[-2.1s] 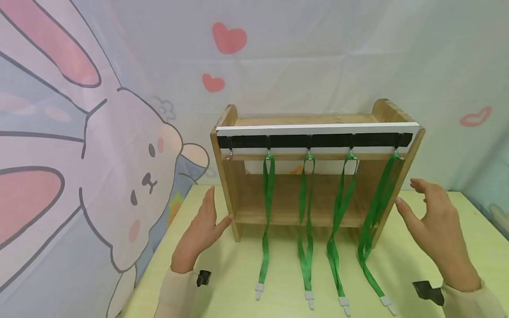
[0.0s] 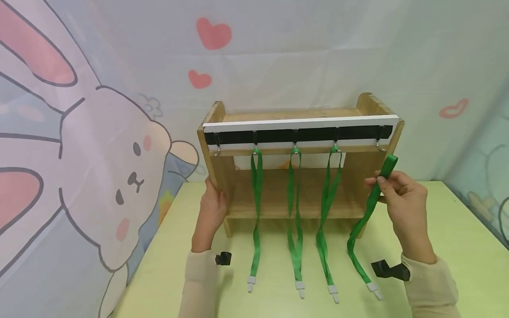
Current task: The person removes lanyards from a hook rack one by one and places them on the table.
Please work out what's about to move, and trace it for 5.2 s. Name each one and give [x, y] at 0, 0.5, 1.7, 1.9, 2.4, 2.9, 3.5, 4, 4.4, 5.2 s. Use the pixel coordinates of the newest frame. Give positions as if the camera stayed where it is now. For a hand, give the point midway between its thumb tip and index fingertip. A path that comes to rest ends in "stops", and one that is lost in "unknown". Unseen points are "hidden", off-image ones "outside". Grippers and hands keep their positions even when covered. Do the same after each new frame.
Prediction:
green lanyard with white clip: [362, 223] [370, 228] [354, 259] [353, 261] [349, 258] [344, 255] [330, 243] stops
right hand: [365, 175] [368, 190] [346, 235] [343, 242] [341, 248] [338, 249] [347, 240] [347, 214] [339, 196] [315, 181]

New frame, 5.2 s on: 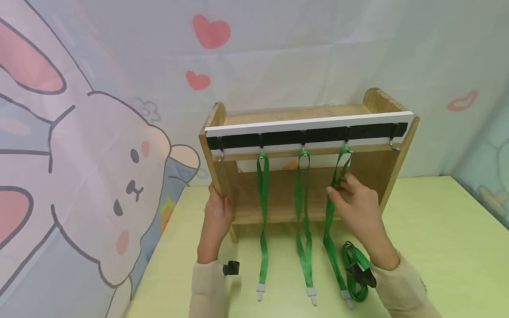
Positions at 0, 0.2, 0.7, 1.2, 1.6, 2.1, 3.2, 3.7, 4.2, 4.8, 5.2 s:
green lanyard with white clip: [329, 219] [327, 218] [328, 218] [329, 230] [328, 239] [333, 251] [325, 266] [325, 270] stops
right hand: [324, 183] [320, 182] [323, 170] [329, 180] [331, 195] [334, 211] [315, 241] [315, 251] [320, 249] [319, 255] [322, 254]

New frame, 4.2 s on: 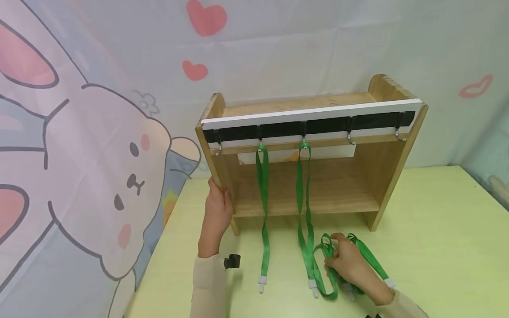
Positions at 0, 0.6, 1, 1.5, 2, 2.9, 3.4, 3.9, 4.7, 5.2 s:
green lanyard with white clip: [327, 265] [327, 266] [326, 269] [318, 283] stops
green lanyard with white clip: [305, 216] [305, 216] [305, 216] [305, 216] [305, 216] [305, 216] [305, 217] [304, 217] [297, 226] [296, 233]
right hand: [322, 242] [321, 249] [324, 247] [321, 222] [313, 193] [293, 173] [296, 171] [294, 167] [291, 180] [292, 190]

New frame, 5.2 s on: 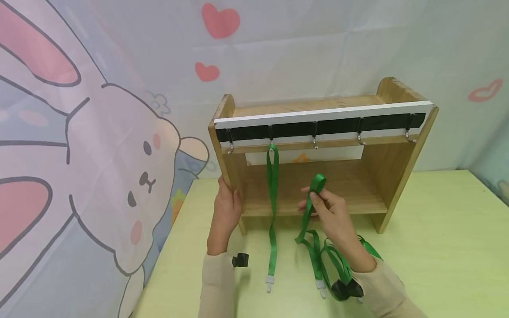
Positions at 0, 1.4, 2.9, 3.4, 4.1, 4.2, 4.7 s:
green lanyard with white clip: [304, 233] [305, 255] [308, 257] [307, 259] stops
right hand: [300, 190] [298, 231] [308, 233] [307, 236] [308, 233] [309, 231] [311, 223]

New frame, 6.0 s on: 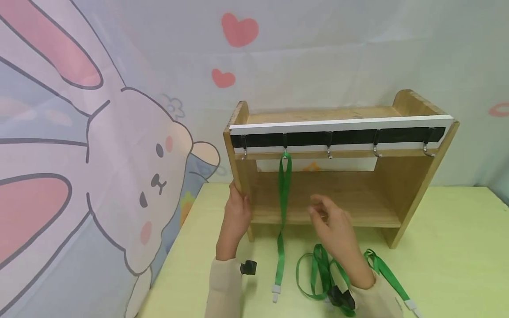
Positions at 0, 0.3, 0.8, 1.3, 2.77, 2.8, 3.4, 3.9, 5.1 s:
green lanyard with white clip: [283, 222] [283, 222] [283, 222] [283, 223] [277, 234] [277, 234] [273, 244] [275, 253] [270, 264]
right hand: [304, 201] [299, 196] [287, 186] [282, 178] [270, 207] [269, 208] [267, 223] [269, 229] [267, 250]

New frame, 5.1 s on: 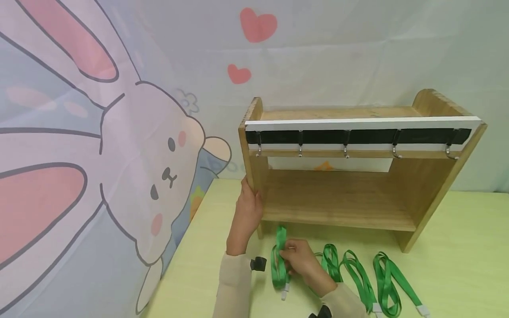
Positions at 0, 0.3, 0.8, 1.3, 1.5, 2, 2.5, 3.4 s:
right hand: [276, 248] [276, 250] [276, 251] [280, 249] [281, 250] [286, 253] [285, 252] [286, 233]

